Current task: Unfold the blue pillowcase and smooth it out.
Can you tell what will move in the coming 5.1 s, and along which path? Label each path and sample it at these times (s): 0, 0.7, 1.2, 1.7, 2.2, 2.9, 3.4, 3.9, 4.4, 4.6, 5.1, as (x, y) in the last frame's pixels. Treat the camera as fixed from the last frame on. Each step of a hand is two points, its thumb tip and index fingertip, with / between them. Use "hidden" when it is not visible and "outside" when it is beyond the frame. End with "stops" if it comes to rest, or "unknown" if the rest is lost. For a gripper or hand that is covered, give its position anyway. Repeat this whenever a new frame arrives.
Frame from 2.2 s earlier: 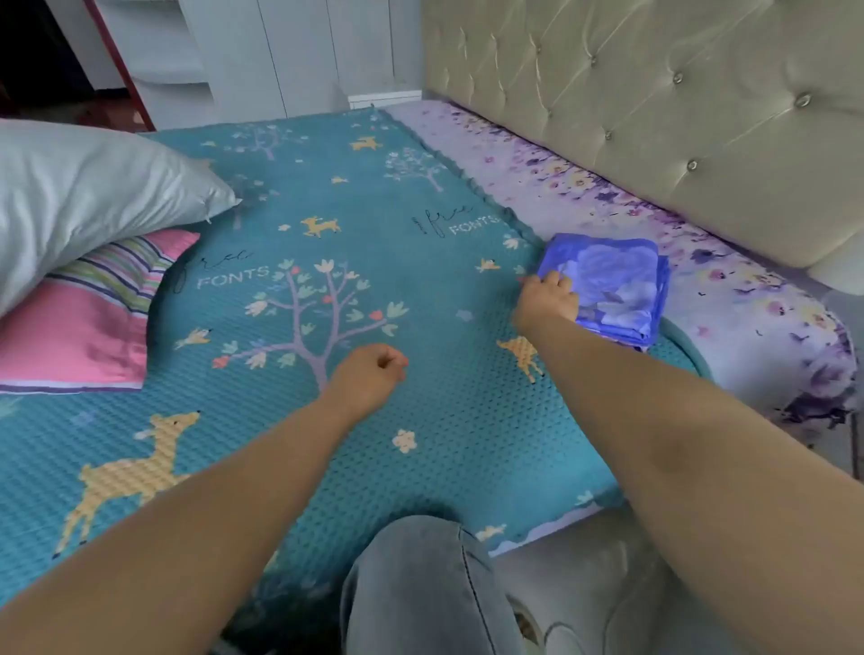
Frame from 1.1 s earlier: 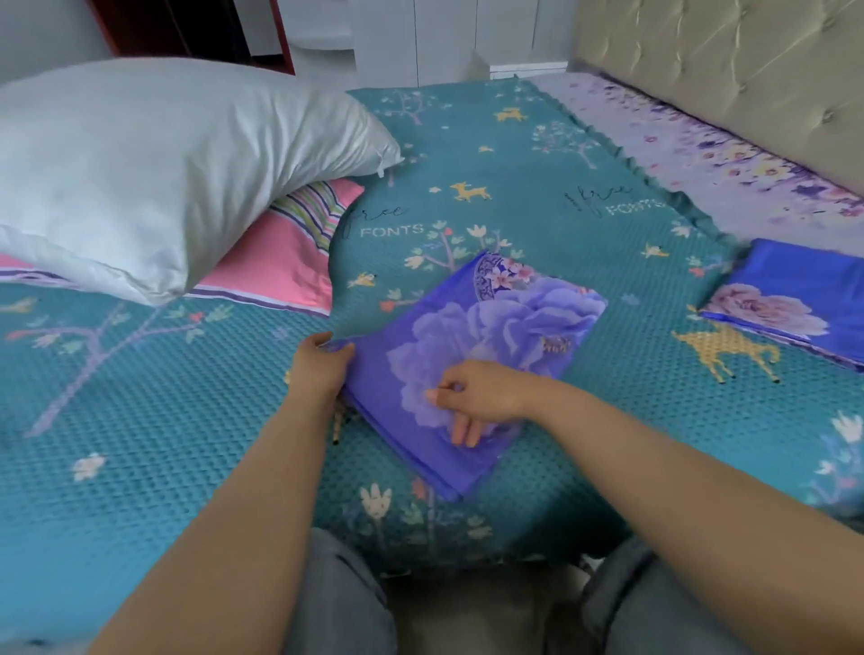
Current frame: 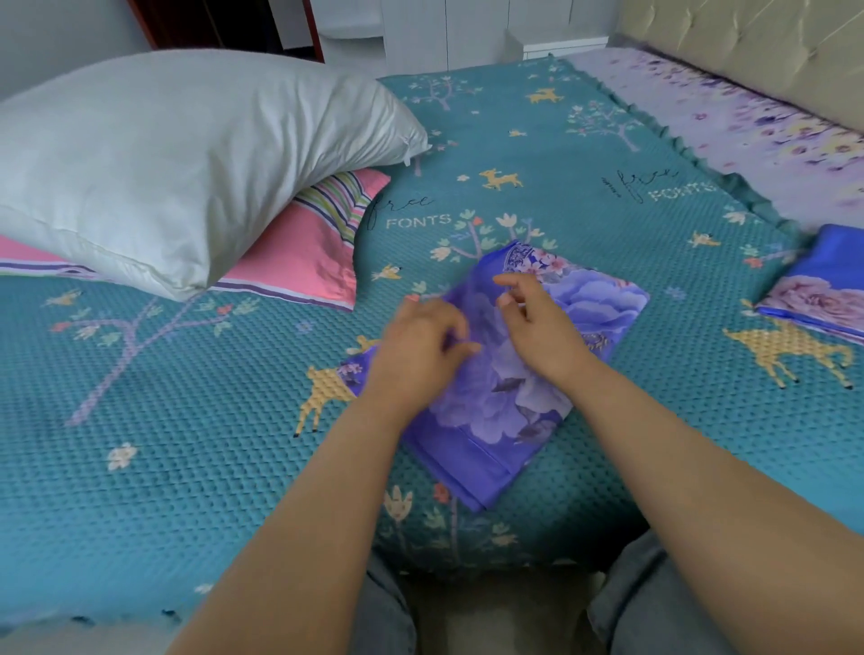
blue floral pillowcase: (489, 375) (561, 357) (558, 349) hidden hidden (439, 302) (464, 454) (457, 511) (434, 576) hidden hidden
left hand: (475, 341)/(459, 340) (408, 340)/(397, 336) (352, 253)/(328, 230) outside outside (188, 161)/(244, 185) (352, 365)/(327, 394) (500, 366)/(488, 390) (359, 153)/(369, 162) (344, 4)/(335, 60) (370, 77)/(371, 93)
right hand: (499, 295)/(497, 280) (663, 308)/(654, 305) (682, 240)/(688, 225) outside (818, 23)/(804, 30) (691, 297)/(690, 309) (587, 353)/(613, 326) (473, 326)/(428, 337) (433, 291)/(453, 300) (674, 40)/(680, 56) outside/(614, 5)

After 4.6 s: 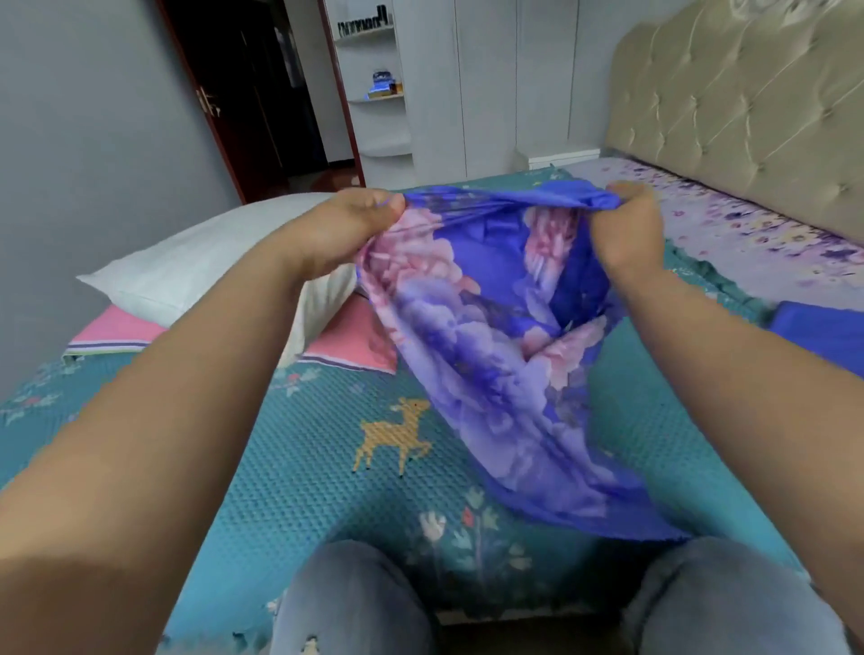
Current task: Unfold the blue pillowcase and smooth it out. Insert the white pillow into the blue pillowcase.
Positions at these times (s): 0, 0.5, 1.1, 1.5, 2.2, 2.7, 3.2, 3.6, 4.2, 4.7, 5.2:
blue floral pillowcase: (499, 344) (522, 351) (509, 305) (434, 225) (461, 412) (476, 400) (468, 402) (455, 400) (477, 450) stops
white pillow: (229, 263) (229, 263) (229, 263) (229, 263) (229, 263) (229, 263) (229, 263) (298, 257) (142, 198) (439, 184) (717, 455)
left hand: (413, 211)/(406, 234) (423, 238)/(424, 248) (398, 312)/(383, 305) (259, 219)/(266, 174) (403, 418)/(379, 406) (413, 366)/(412, 363) (370, 338)/(360, 286) (290, 346)/(271, 342) (284, 282)/(265, 277) (333, 274)/(324, 262) (452, 436)/(472, 348)
right hand: (595, 211)/(599, 220) (538, 189)/(545, 216) (593, 143)/(595, 139) (616, 120)/(594, 67) (491, 445)/(504, 440) (496, 404)/(496, 405) (501, 393)/(502, 373) (484, 391)/(483, 374) (385, 316)/(405, 255) (517, 172)/(503, 159) (539, 399)/(546, 350)

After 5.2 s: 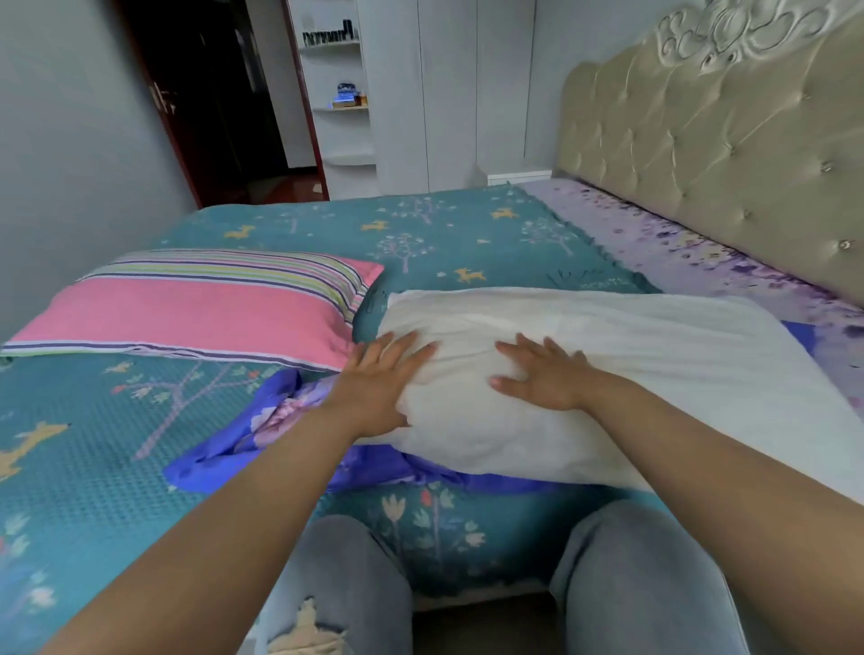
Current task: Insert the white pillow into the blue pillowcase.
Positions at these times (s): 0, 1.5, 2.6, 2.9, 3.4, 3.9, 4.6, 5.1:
blue floral pillowcase: (378, 462) (378, 462) (378, 462) (378, 462) (378, 462) (378, 462) (413, 425) (413, 395)
white pillow: (607, 385) (592, 361) (606, 369) (617, 373) (639, 403) (642, 397) (631, 403) (636, 409)
left hand: (412, 421)/(431, 339) (448, 360)/(441, 354) (455, 375)/(453, 319) (447, 340)/(458, 284) (477, 396)/(478, 356) (479, 382)/(475, 346) (410, 376)/(420, 375) (405, 316)/(413, 322)
right hand: (491, 384)/(498, 343) (462, 380)/(457, 310) (461, 353)/(463, 335) (482, 334)/(479, 315) (495, 404)/(487, 358) (487, 386)/(486, 361) (528, 336)/(543, 330) (514, 361)/(515, 344)

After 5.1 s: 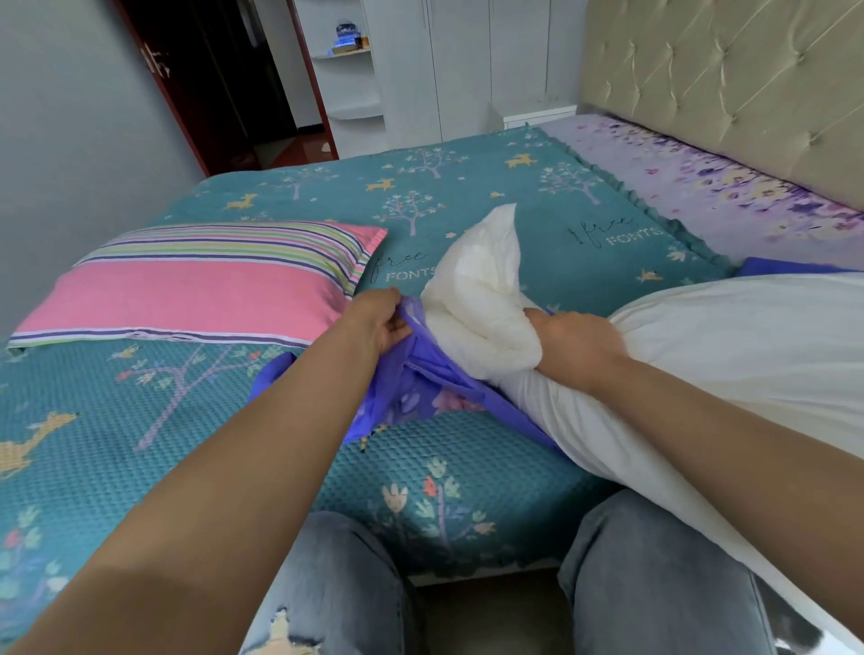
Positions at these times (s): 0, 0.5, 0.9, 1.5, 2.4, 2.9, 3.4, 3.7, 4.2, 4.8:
blue floral pillowcase: (402, 385) (383, 415) (377, 426) (403, 399) (397, 433) (384, 340) (395, 324) (395, 356) (393, 390) (368, 360)
white pillow: (668, 385) (658, 375) (662, 371) (671, 357) (657, 370) (659, 371) (646, 373) (639, 373) (637, 371) (602, 376)
left hand: (397, 291)/(405, 298) (368, 367)/(379, 366) (365, 298)/(369, 303) (490, 283)/(490, 286) (436, 277)/(440, 265) (467, 320)/(466, 293) (461, 371)/(451, 366) (433, 369)/(435, 387) (399, 313)/(422, 332) (391, 395)/(375, 379)
right hand: (522, 338)/(524, 317) (499, 384)/(492, 366) (491, 413)/(478, 399) (443, 380)/(422, 331) (448, 373)/(444, 303) (462, 347)/(470, 325) (478, 321)/(491, 316) (485, 325)/(498, 321) (443, 373)/(471, 296) (417, 429)/(423, 359)

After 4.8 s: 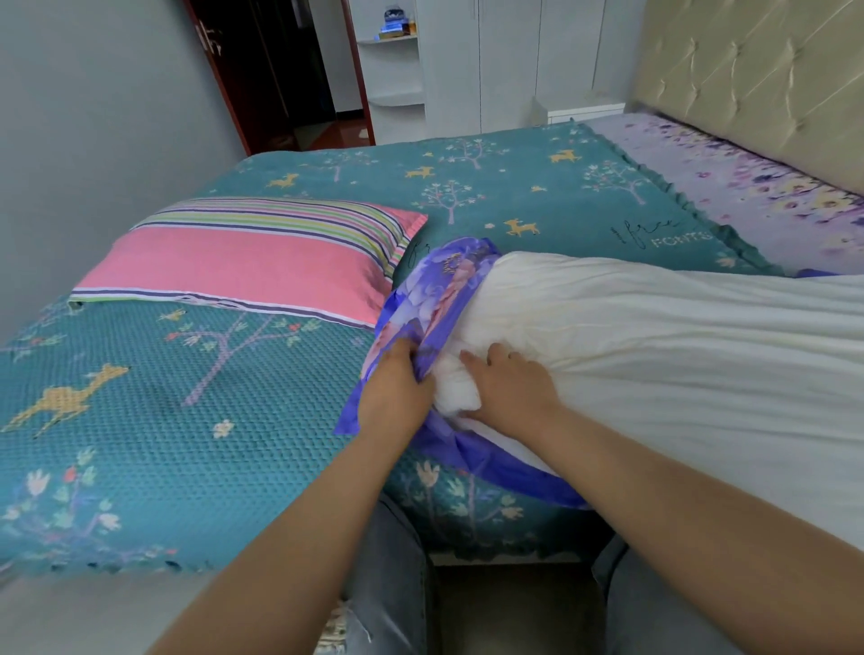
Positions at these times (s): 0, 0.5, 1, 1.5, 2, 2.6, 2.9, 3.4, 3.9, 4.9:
blue floral pillowcase: (425, 331) (421, 349) (443, 363) (440, 357) (426, 365) (422, 357) (416, 354) (404, 351) (430, 353) (424, 363)
white pillow: (648, 371) (635, 367) (639, 375) (620, 379) (598, 378) (607, 386) (598, 382) (580, 378) (625, 387) (711, 399)
left hand: (433, 372)/(418, 356) (517, 351)/(498, 372) (410, 356)/(418, 356) (348, 382)/(359, 382) (384, 388)/(394, 401) (399, 413)/(401, 420) (415, 410)/(408, 435) (424, 419)/(418, 440) (420, 353)/(421, 367) (510, 328)/(477, 295)
right hand: (455, 408)/(465, 341) (483, 374)/(456, 373) (501, 344)/(505, 294) (509, 332)/(518, 303) (484, 334)/(522, 309) (452, 386)/(505, 374) (439, 384)/(463, 393) (390, 394)/(410, 395) (475, 389)/(504, 400) (527, 377)/(547, 379)

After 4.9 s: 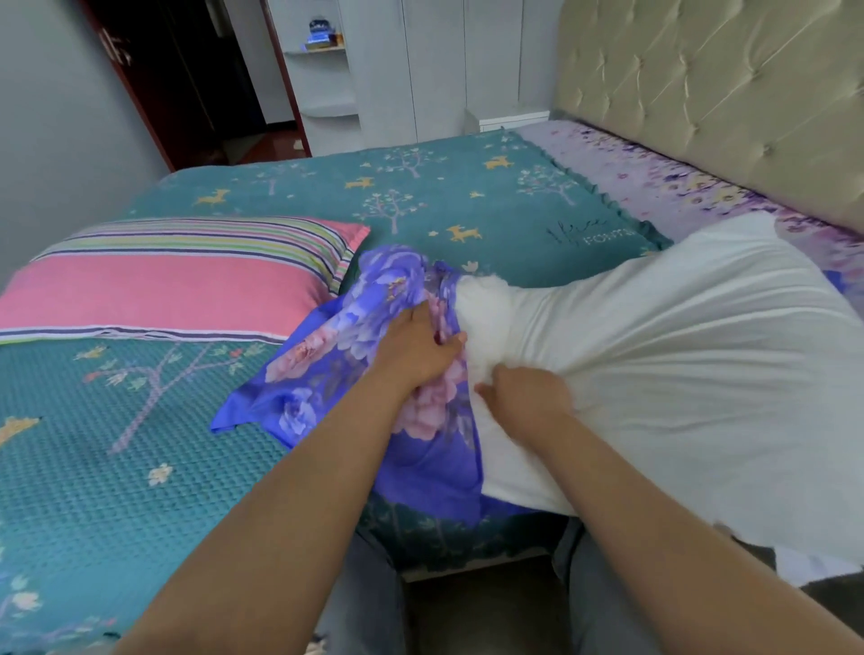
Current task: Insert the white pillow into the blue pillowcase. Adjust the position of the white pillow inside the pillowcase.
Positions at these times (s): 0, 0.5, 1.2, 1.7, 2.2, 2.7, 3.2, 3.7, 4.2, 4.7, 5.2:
blue floral pillowcase: (378, 378) (375, 372) (368, 381) (380, 395) (378, 366) (392, 393) (464, 391) (473, 389) (479, 392) (476, 393) (457, 394)
white pillow: (648, 385) (607, 383) (632, 374) (617, 380) (596, 376) (576, 388) (526, 226) (496, 254) (495, 267) (457, 274) (444, 279)
left hand: (460, 335)/(425, 304) (411, 315)/(422, 314) (451, 290)/(440, 305) (384, 239)/(353, 261) (333, 195)/(303, 228) (351, 293)/(336, 283) (369, 353)/(372, 356) (361, 355)/(346, 362) (365, 348)/(363, 345) (373, 360)/(357, 364) (309, 382)/(294, 373)
right hand: (480, 381)/(500, 381) (468, 264)/(500, 248) (468, 314)/(492, 279) (465, 301)/(473, 303) (520, 244)/(521, 229) (477, 308)/(477, 303) (428, 208)/(448, 193) (491, 251)/(490, 239) (520, 328)/(540, 348) (523, 295)/(538, 262) (444, 358)/(452, 359)

